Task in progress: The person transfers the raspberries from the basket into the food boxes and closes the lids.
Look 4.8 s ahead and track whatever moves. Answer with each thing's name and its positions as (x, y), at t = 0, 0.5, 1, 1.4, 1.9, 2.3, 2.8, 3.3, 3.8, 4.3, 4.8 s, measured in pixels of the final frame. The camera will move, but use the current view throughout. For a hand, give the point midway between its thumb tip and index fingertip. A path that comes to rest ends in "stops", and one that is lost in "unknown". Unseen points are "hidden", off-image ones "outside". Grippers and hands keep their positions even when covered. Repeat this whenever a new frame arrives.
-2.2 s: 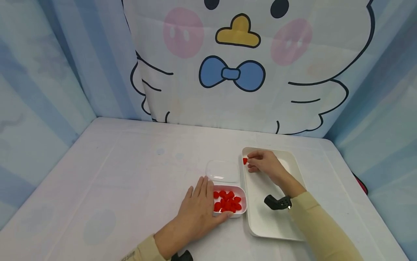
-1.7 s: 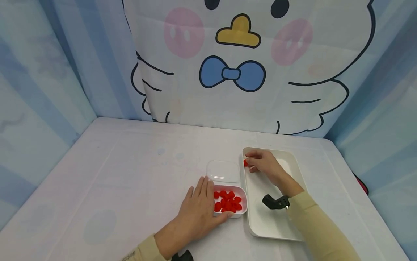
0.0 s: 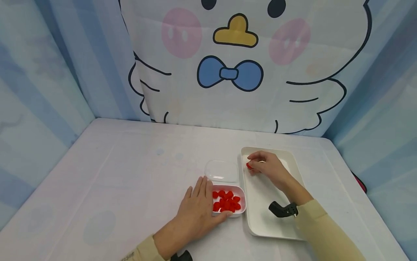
red raspberry: (248, 165) (247, 167) (240, 174) (234, 182) (229, 187) (227, 191) (226, 196) hidden hidden hidden hidden
left hand: (221, 197) (221, 197) (221, 197) (221, 195) (221, 195) (222, 195) (222, 195) (222, 195) (222, 195) (222, 194) (214, 172)
right hand: (250, 160) (248, 161) (240, 168) (234, 178) (228, 185) (226, 188) (226, 193) (226, 190) (234, 178) (237, 168) (232, 165)

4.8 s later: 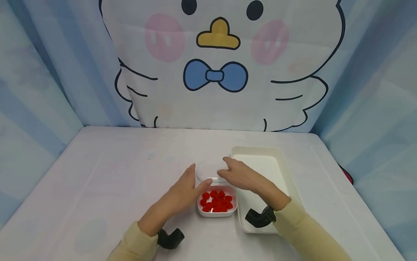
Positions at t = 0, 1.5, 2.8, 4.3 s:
clear plastic food box lid: (212, 170) (211, 171) (212, 166) (217, 194)
left hand: (204, 173) (202, 166) (199, 162) (203, 196)
right hand: (221, 165) (221, 164) (228, 161) (238, 194)

